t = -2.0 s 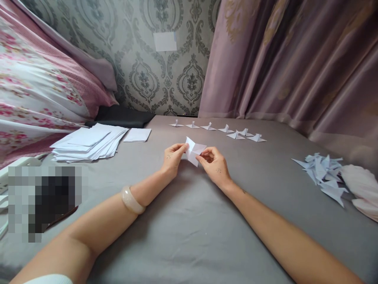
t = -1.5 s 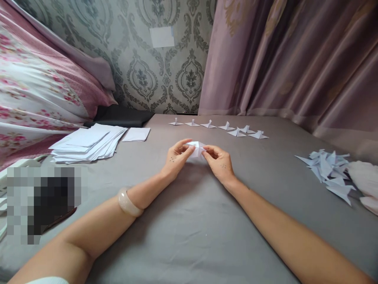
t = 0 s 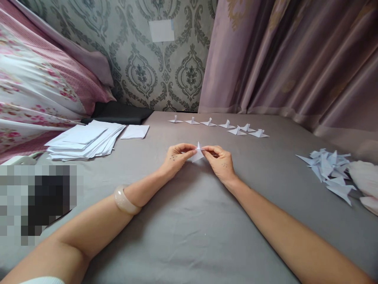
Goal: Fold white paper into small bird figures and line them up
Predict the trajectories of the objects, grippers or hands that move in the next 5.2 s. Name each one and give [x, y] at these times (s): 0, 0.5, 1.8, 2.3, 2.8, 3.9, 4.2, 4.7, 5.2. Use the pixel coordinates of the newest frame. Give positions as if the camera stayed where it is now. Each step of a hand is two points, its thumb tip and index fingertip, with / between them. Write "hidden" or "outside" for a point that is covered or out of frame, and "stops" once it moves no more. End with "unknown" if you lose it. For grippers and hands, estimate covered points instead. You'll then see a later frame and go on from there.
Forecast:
white folded paper bird: [198, 154] [198, 155] [198, 152] [201, 161] [200, 160] [202, 164] stops
left hand: [198, 151]/[197, 150] [198, 150]/[194, 153] [200, 155]/[194, 152] [204, 159]/[200, 164] [200, 153]/[200, 162] [194, 163]/[200, 165] [199, 167]/[199, 166] [199, 160]/[197, 164] [198, 161]/[195, 165]
right hand: [202, 150]/[201, 150] [202, 150]/[202, 148] [199, 152]/[200, 152] [200, 151]/[201, 155] [201, 150]/[201, 157] [209, 164]/[203, 166] [208, 168]/[203, 165] [205, 160]/[206, 165] [204, 160]/[207, 165]

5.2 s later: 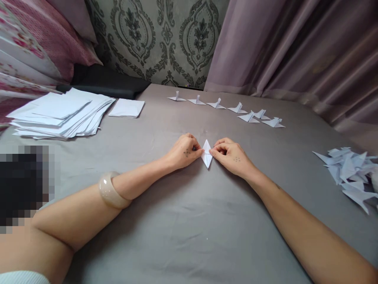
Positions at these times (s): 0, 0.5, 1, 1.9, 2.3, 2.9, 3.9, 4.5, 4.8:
white folded paper bird: [207, 155] [206, 154] [207, 155] [208, 154] [206, 155] [207, 155] [211, 148] [215, 147] [213, 144]
left hand: [203, 151]/[198, 156] [203, 151]/[198, 156] [202, 151]/[199, 152] [197, 160]/[198, 162] [198, 157]/[201, 159] [194, 153]/[201, 159] [211, 150]/[205, 151] [219, 156]/[213, 150] [213, 149]/[209, 150]
right hand: [210, 150]/[212, 157] [210, 151]/[213, 158] [210, 151]/[214, 156] [215, 159]/[207, 157] [218, 158]/[210, 160] [225, 157]/[214, 158] [214, 150]/[219, 140] [218, 150]/[218, 146] [215, 149]/[216, 146]

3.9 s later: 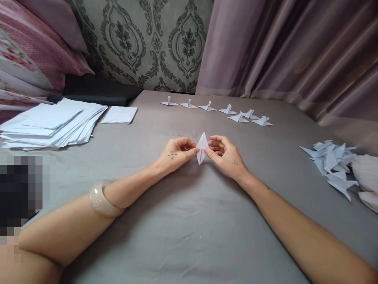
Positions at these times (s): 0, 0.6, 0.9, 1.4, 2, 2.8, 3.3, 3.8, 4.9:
white folded paper bird: [202, 148] [205, 147] [202, 144] [201, 156] stops
left hand: [201, 150]/[197, 152] [208, 155]/[203, 150] [202, 149]/[200, 150] [193, 157]/[195, 160] [192, 162]/[196, 159] [196, 154]/[193, 158] [196, 154]/[193, 158] [195, 154]/[196, 152] [191, 160]/[195, 164]
right hand: [205, 150]/[210, 140] [207, 150]/[208, 146] [205, 149]/[206, 146] [210, 157]/[203, 159] [207, 163]/[202, 160] [204, 154]/[206, 160] [204, 154]/[208, 161] [205, 155]/[207, 157] [211, 162]/[203, 163]

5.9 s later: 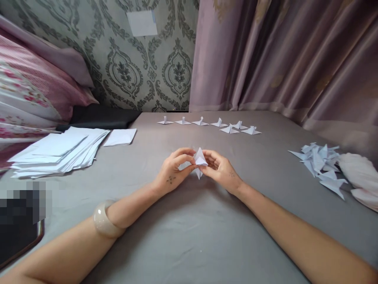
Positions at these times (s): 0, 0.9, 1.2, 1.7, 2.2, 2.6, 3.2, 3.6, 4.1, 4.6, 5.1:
white folded paper bird: [200, 162] [193, 154] [193, 153] [201, 159] [200, 160] [197, 161] [196, 162] [195, 157] [195, 163] [196, 161] [196, 170]
left hand: [196, 165]/[195, 166] [193, 156]/[192, 159] [194, 157]/[194, 158] [197, 162]/[198, 160] [197, 163]/[198, 160] [196, 163]/[195, 156] [196, 161]/[192, 161] [197, 162]/[191, 161] [198, 163]/[194, 159] [199, 163]/[194, 165] [201, 167]/[195, 172]
right hand: [199, 167]/[198, 155] [201, 159]/[204, 151] [200, 160]/[200, 158] [201, 156]/[200, 159] [203, 157]/[197, 161] [199, 162]/[197, 162] [200, 167]/[194, 164] [197, 163]/[195, 162] [198, 162]/[195, 159] [197, 163]/[194, 159] [200, 159]/[197, 165]

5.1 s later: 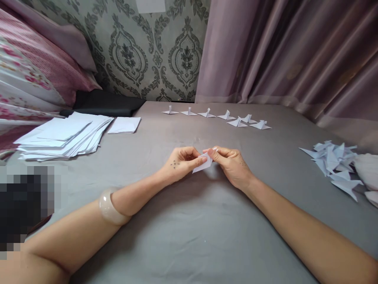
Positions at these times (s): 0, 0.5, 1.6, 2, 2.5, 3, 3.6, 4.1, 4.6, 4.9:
left hand: [209, 159]/[202, 165] [205, 154]/[197, 160] [200, 159]/[197, 164] [200, 161]/[196, 162] [197, 166]/[202, 165] [200, 159]/[197, 164] [200, 161]/[196, 165] [200, 161]/[196, 164] [200, 160]/[201, 164] [195, 168]/[197, 170]
right hand: [209, 151]/[205, 158] [212, 146]/[204, 155] [207, 159]/[208, 158] [208, 160]/[206, 163] [212, 169]/[206, 167] [208, 161]/[208, 165] [207, 161]/[209, 166] [207, 162]/[209, 165] [208, 162]/[206, 162] [211, 165]/[205, 168]

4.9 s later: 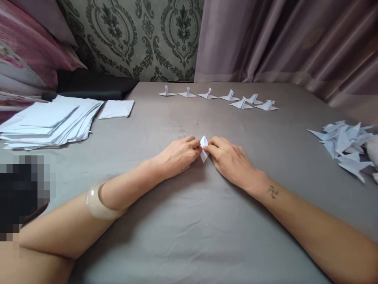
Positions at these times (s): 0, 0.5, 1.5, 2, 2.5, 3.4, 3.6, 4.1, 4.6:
white folded paper bird: [204, 149] [204, 149] [206, 149] [204, 134] [203, 139] [202, 144] stops
left hand: [195, 153]/[198, 156] [189, 153]/[197, 157] [205, 147]/[201, 148] [208, 140]/[203, 132] [198, 138]/[200, 140] [198, 146]/[196, 149] [199, 145]/[195, 150] stops
right hand: [212, 150]/[206, 153] [218, 153]/[212, 158] [207, 147]/[206, 137] [209, 137]/[212, 137] [210, 138]/[206, 138] [207, 145]/[208, 150] stops

